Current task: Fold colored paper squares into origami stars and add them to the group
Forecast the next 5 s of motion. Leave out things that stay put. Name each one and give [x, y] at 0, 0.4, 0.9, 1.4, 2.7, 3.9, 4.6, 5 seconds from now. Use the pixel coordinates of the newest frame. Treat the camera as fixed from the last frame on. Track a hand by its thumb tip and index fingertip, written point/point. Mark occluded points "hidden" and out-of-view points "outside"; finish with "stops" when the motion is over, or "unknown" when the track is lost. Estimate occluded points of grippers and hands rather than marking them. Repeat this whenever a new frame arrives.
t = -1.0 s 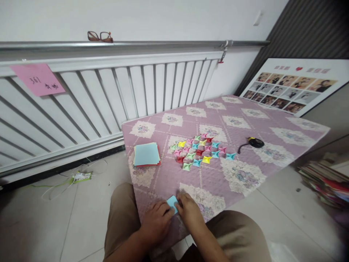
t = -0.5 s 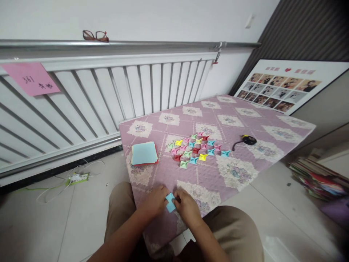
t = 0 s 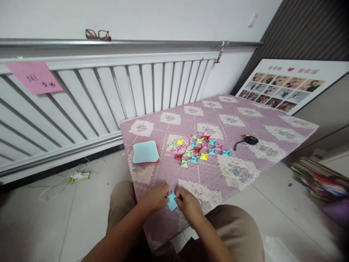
left hand: [167, 199]/[169, 196] [168, 198]/[168, 198] [168, 199]/[167, 200] [166, 202]/[165, 204] [168, 213]/[171, 203] [167, 207]/[168, 205] [168, 203]/[168, 197] [169, 204]/[168, 202]
right hand: [179, 199]/[177, 199] [179, 200]/[178, 202] [177, 200]/[177, 205] [178, 204]/[176, 207] [173, 214]/[168, 203] [177, 208]/[175, 209] [178, 201]/[177, 200] [177, 202]/[175, 205]

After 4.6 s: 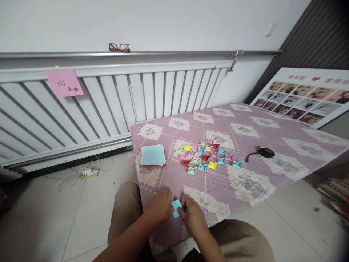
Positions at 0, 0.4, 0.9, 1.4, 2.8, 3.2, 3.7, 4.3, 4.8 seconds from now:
left hand: [172, 209]/[172, 202] [173, 210]/[172, 208] [174, 208]/[172, 210] [171, 212]/[170, 215] [171, 207]/[168, 206] [171, 207]/[168, 206] [171, 206]/[168, 205] [176, 213]/[180, 211] [176, 213]/[179, 210]
right hand: [182, 209]/[182, 207] [181, 209]/[179, 212] [181, 208]/[180, 212] [183, 215]/[181, 215] [182, 207]/[183, 213] [182, 207]/[184, 214] [182, 208]/[184, 214] [185, 208]/[184, 212] [183, 225]/[178, 211]

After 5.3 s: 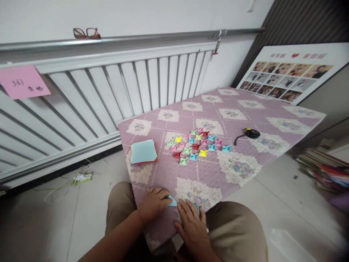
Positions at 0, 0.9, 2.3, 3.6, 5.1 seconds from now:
left hand: [168, 205]/[173, 202] [162, 204]/[169, 190] [161, 206]/[167, 193] [166, 205]/[166, 205] [173, 209]/[170, 202]
right hand: [180, 221]/[176, 206] [172, 218]/[168, 206] [174, 201]/[172, 203] [176, 210]/[169, 211] [176, 206]/[179, 212]

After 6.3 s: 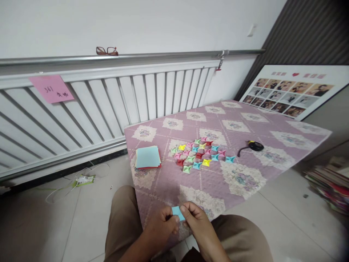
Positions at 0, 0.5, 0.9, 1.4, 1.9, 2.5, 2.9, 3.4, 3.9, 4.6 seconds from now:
left hand: [177, 218]/[178, 224] [176, 217]/[176, 221] [174, 216]/[171, 224] [174, 216]/[172, 221] [170, 212]/[174, 214] [170, 210]/[172, 209] [171, 209]/[172, 207] [169, 207]/[172, 207] [171, 208]/[171, 210] [171, 212]/[169, 215]
right hand: [180, 205]/[180, 213] [180, 203]/[182, 216] [179, 204]/[181, 215] [177, 206]/[180, 217] [177, 210]/[178, 216] [180, 210]/[176, 209] [180, 210]/[176, 208] [178, 208]/[175, 207] [180, 210]/[177, 212] [178, 213]/[177, 218]

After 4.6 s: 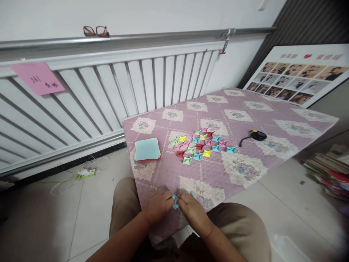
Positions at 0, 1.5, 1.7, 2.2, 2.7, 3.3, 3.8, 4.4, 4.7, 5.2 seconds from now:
left hand: [172, 203]/[170, 205] [173, 216]/[175, 204] [173, 217]/[176, 204] [170, 208]/[173, 204] [171, 202]/[171, 199] [169, 202]/[172, 203] [170, 205]/[171, 209] [171, 209]/[171, 212] [171, 209]/[172, 211] [170, 206]/[169, 211]
right hand: [179, 203]/[178, 208] [185, 213]/[177, 203] [185, 212]/[177, 204] [179, 202]/[180, 203] [180, 201]/[179, 200] [180, 204]/[178, 203] [177, 206]/[177, 209] [178, 210]/[175, 210] [178, 209]/[174, 210] [179, 208]/[178, 209]

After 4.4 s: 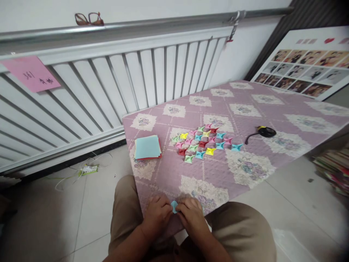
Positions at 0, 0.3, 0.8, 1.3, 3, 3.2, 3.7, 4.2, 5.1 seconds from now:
right hand: [179, 211]/[176, 211] [178, 209]/[174, 210] [180, 208]/[179, 210] [179, 203]/[180, 208] [179, 203]/[181, 204] [179, 202]/[180, 204] [181, 203]/[181, 206] [182, 205]/[182, 206] [182, 210]/[180, 212]

